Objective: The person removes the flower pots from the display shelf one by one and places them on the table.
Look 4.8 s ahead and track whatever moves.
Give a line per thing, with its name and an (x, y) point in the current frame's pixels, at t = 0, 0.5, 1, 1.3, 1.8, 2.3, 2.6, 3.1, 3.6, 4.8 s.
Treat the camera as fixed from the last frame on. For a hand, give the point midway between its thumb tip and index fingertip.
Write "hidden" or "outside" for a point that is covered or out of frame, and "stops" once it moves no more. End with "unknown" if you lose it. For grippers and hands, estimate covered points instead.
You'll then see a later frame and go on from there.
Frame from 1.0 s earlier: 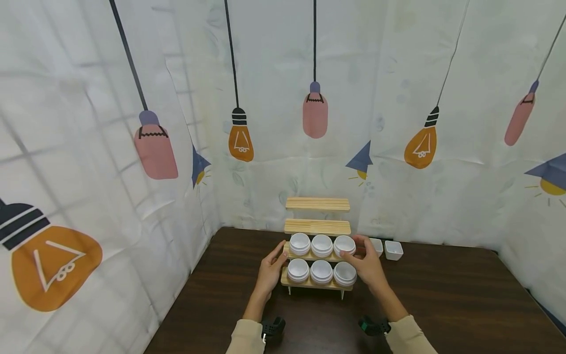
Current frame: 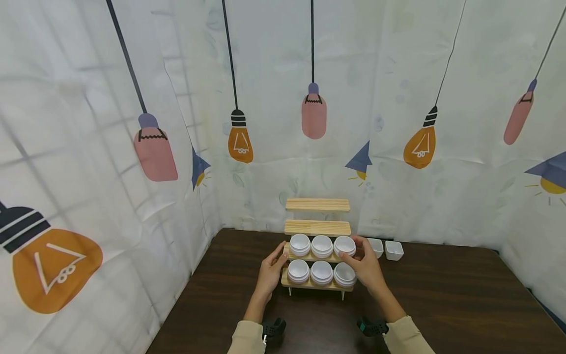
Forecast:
round white flower pot: (344, 247) (344, 248) (345, 248) (347, 249) (350, 250) (353, 251) (356, 252) (360, 254) (365, 257) (372, 263)
right hand: (337, 248) (338, 248) (339, 248) (340, 250) (343, 251) (346, 253) (348, 253) (354, 254) (358, 256) (365, 264)

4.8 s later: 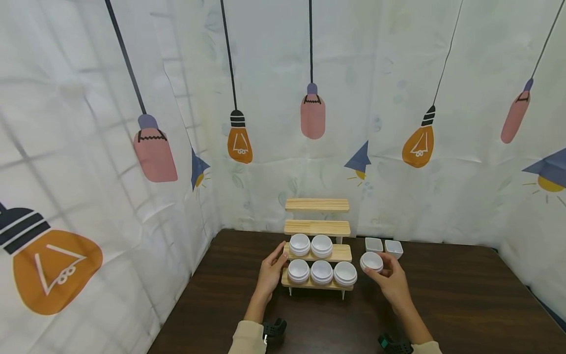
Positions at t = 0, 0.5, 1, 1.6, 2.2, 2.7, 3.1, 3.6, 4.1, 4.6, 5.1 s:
right hand: (365, 263) (367, 268) (367, 269) (369, 268) (370, 266) (370, 264) (370, 263) (370, 263) (369, 264) (372, 263) (378, 267)

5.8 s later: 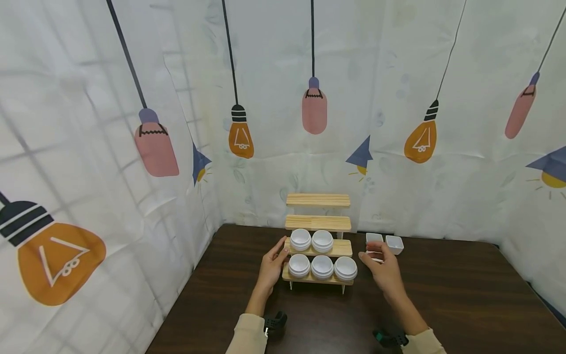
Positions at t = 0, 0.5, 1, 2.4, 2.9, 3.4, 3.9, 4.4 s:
right hand: (357, 250) (335, 242) (320, 239) (314, 240) (314, 240) (317, 237) (320, 238) (324, 240)

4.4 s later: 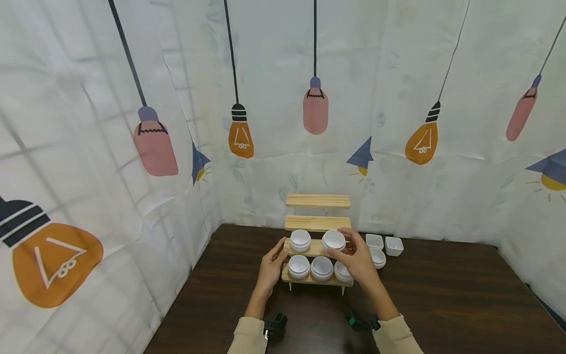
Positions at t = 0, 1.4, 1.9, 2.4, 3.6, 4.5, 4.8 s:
round white flower pot: (333, 242) (348, 244) (358, 243) (367, 244) (386, 248) (396, 253) (398, 254)
right hand: (325, 241) (340, 243) (351, 242) (361, 243) (380, 247) (391, 252) (393, 254)

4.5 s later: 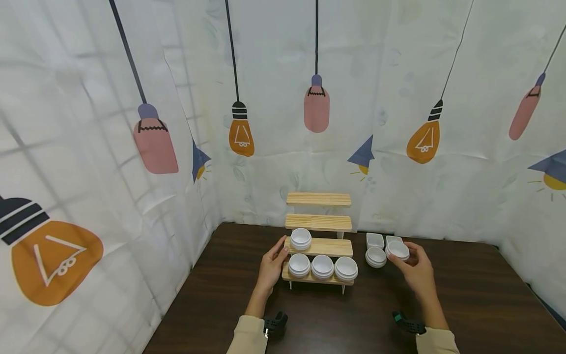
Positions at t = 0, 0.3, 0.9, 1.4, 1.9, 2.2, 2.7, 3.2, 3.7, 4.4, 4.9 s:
right hand: (392, 251) (393, 254) (394, 259) (392, 262) (392, 262) (393, 261) (393, 261) (393, 260) (394, 260) (405, 255) (391, 244)

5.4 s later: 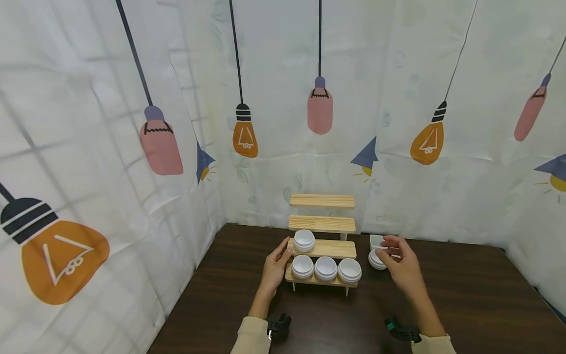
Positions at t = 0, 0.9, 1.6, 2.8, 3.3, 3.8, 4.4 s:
right hand: (374, 244) (334, 251) (310, 244) (296, 239) stops

